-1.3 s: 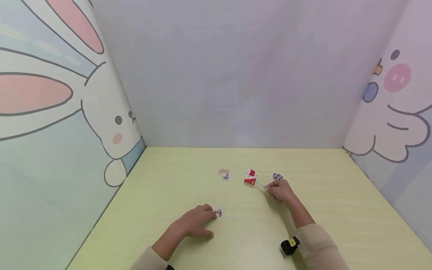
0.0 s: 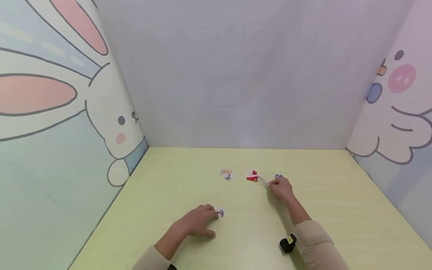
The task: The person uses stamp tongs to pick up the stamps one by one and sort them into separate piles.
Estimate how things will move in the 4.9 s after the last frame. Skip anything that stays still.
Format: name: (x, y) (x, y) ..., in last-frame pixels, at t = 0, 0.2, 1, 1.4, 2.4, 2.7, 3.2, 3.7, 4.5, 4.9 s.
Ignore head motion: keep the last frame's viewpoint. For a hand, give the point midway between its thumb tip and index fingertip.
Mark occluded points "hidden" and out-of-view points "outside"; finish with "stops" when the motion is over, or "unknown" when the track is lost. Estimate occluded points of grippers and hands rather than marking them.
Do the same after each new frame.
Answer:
metal stamp tongs: (265, 181) (265, 182) (258, 191) (254, 194) (238, 208) (235, 210) (233, 210) (232, 213) (234, 208) (238, 201)
white stamp with purple and peach figure: (219, 214) (219, 214) (219, 214) (219, 214) (219, 214) (219, 214) (219, 214) (219, 213) (221, 209) (224, 200)
left hand: (216, 231) (216, 231) (216, 231) (216, 231) (216, 231) (217, 233) (217, 232) (217, 232) (217, 227) (218, 221)
right hand: (271, 189) (272, 190) (265, 197) (261, 202) (245, 213) (242, 215) (239, 215) (239, 216) (242, 213) (246, 207)

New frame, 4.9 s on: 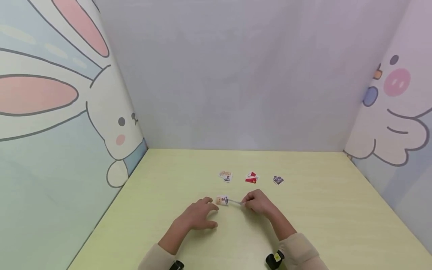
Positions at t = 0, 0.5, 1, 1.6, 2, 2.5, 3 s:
metal stamp tongs: (237, 202) (237, 195) (235, 188) (235, 183) (235, 183) (243, 184) hidden
white stamp with purple and peach figure: (223, 200) (223, 193) (223, 184) (223, 179) stops
left hand: (217, 222) (220, 213) (219, 205) (216, 198) (215, 197) (217, 202) unknown
right hand: (245, 208) (245, 201) (242, 193) (241, 189) (242, 190) (248, 192) unknown

